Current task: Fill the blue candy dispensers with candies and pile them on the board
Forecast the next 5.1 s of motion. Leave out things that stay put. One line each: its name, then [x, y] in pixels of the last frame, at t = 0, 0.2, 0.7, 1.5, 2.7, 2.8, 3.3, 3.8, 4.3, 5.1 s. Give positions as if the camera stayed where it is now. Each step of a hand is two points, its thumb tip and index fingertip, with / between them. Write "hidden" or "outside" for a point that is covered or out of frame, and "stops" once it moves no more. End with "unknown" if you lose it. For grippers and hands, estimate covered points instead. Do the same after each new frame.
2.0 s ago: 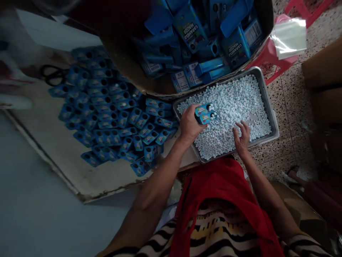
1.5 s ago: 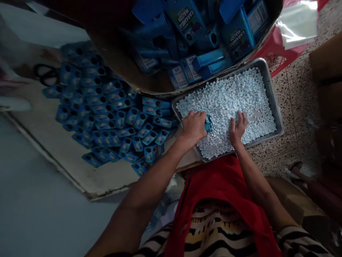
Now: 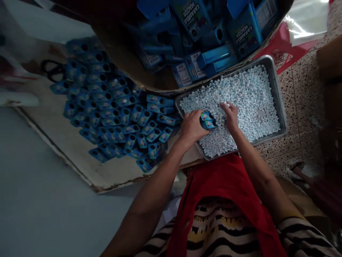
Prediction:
blue candy dispenser: [207, 116] [207, 118] [221, 109] [208, 117] [216, 102] [214, 102] [205, 98] [173, 131] [169, 148] [169, 148]
blue candy dispenser: [209, 124] [209, 126] [223, 118] [212, 128] [215, 117] [215, 117] [215, 117] [215, 117] [215, 117] [214, 123]
left hand: [206, 130]/[205, 116] [207, 130]/[207, 116] [225, 118]/[219, 103] [218, 136]/[207, 112] [221, 111]/[216, 94] [223, 108]/[218, 93] [211, 103]/[206, 92] [174, 139]/[168, 129] [172, 146]/[158, 147] [213, 124]/[215, 117]
right hand: [221, 103]/[218, 104] [225, 108]/[213, 115] [253, 111]/[247, 110] [219, 123]/[223, 111] [253, 58]/[240, 87] [244, 66]/[235, 90] [250, 89]/[250, 94] [250, 100]/[251, 106] [224, 89]/[226, 103] [218, 109]/[214, 119]

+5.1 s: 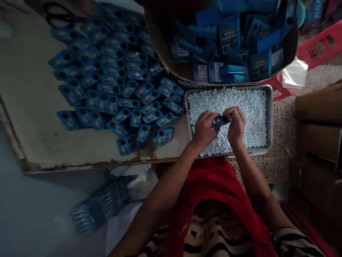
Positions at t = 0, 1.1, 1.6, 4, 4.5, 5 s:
blue candy dispenser: [220, 121] [213, 119] [216, 118] [101, 144] stops
blue candy dispenser: [234, 70] [234, 70] [234, 70] [234, 70] [227, 70] [210, 59]
blue candy dispenser: [235, 79] [235, 79] [235, 79] [235, 79] [228, 78] [212, 70]
left hand: [217, 123]/[221, 118] [208, 123]/[214, 116] [212, 121]/[216, 115] [206, 76]/[206, 68] [224, 84]/[227, 68] [202, 78]/[202, 53]
right hand: [234, 108]/[226, 116] [240, 102]/[234, 113] [252, 99]/[241, 113] [251, 69]/[248, 62] [242, 79]/[242, 69] [221, 81]/[234, 60]

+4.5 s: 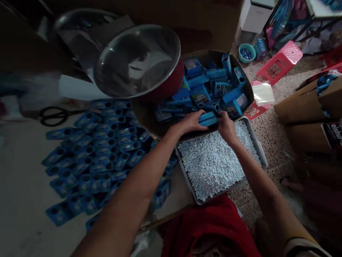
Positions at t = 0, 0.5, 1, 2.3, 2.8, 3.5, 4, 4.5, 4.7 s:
blue candy dispenser: [207, 116] [190, 118] [205, 170] [195, 168] [203, 161] [214, 154] [195, 158] [203, 151] [206, 157]
blue candy dispenser: [209, 123] [193, 126] [205, 178] [196, 174] [204, 167] [216, 162] [197, 166] [205, 158] [207, 163]
left hand: [207, 130]/[207, 115] [187, 137]/[182, 117] [207, 192]/[202, 168] [198, 181]/[190, 171] [204, 174]/[199, 161] [217, 163]/[212, 151] [195, 170]/[194, 157] [204, 165]/[203, 151] [210, 166]/[209, 152]
right hand: [221, 122]/[218, 114] [203, 138]/[209, 117] [202, 189]/[201, 165] [213, 147]/[215, 147] unknown

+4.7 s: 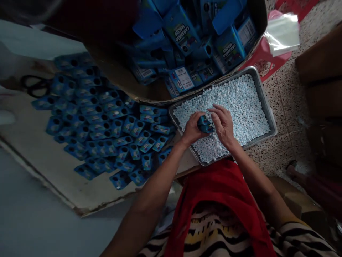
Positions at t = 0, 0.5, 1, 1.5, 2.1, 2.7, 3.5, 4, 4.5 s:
blue candy dispenser: [204, 121] [206, 116] [198, 130] [208, 120] [209, 118] [197, 126] [205, 121] [205, 118] [204, 117]
blue candy dispenser: [206, 128] [210, 124] [201, 137] [210, 128] [213, 127] [201, 135] [209, 130] [206, 131] [206, 131]
left hand: [209, 131]/[206, 115] [206, 127]/[201, 112] [197, 140]/[195, 127] [207, 132]/[207, 119] [213, 130]/[207, 115] [205, 139]/[192, 119] [216, 136]/[202, 116] [208, 122]/[202, 113] [210, 120]/[205, 110]
right hand: [213, 115]/[207, 111] [210, 155]/[205, 148] [224, 130]/[227, 119] [218, 113]/[216, 115] [235, 120]/[235, 118] [208, 112]/[213, 111] [237, 102]/[233, 107] [233, 93]/[227, 103] [214, 90]/[214, 107]

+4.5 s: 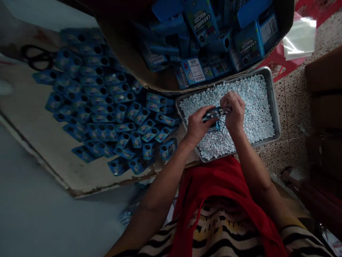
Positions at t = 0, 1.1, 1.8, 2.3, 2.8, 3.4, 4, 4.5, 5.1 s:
blue candy dispenser: [213, 114] [201, 118] [204, 117] [205, 117] [208, 115] [193, 111] [199, 127] [186, 142] [163, 177]
blue candy dispenser: [213, 126] [213, 126] [213, 126] [212, 128] [218, 127] [221, 126] [229, 126] [216, 129] [192, 146]
left hand: [218, 117]/[215, 107] [203, 122]/[198, 115] [205, 122]/[199, 117] [209, 121]/[202, 115] [212, 120]/[208, 116] [200, 118]/[188, 104] [199, 133]/[193, 125] [188, 147]/[182, 138] [164, 182]/[158, 178]
right hand: [231, 88]/[227, 104] [207, 122]/[205, 122] [222, 117]/[222, 113] [218, 131]/[209, 131] [224, 131]/[221, 123] [216, 133]/[219, 124] [229, 129]/[230, 121] [217, 134]/[216, 125] [196, 149]/[195, 141]

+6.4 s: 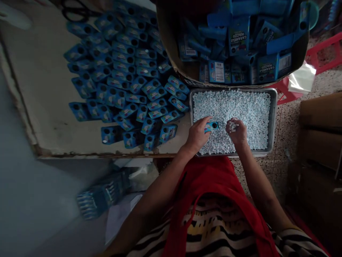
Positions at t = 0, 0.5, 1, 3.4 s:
blue candy dispenser: [111, 135] [111, 135] [111, 135] [68, 98]
blue candy dispenser: [150, 141] [150, 141] [150, 141] [109, 116]
blue candy dispenser: [131, 139] [131, 139] [131, 139] [100, 110]
left hand: [208, 131]/[213, 118] [213, 130]/[218, 116] [213, 130]/[220, 117] [52, 104]/[41, 103]
right hand: [235, 117]/[232, 123] [232, 112]/[232, 128] [244, 111]/[239, 121] unknown

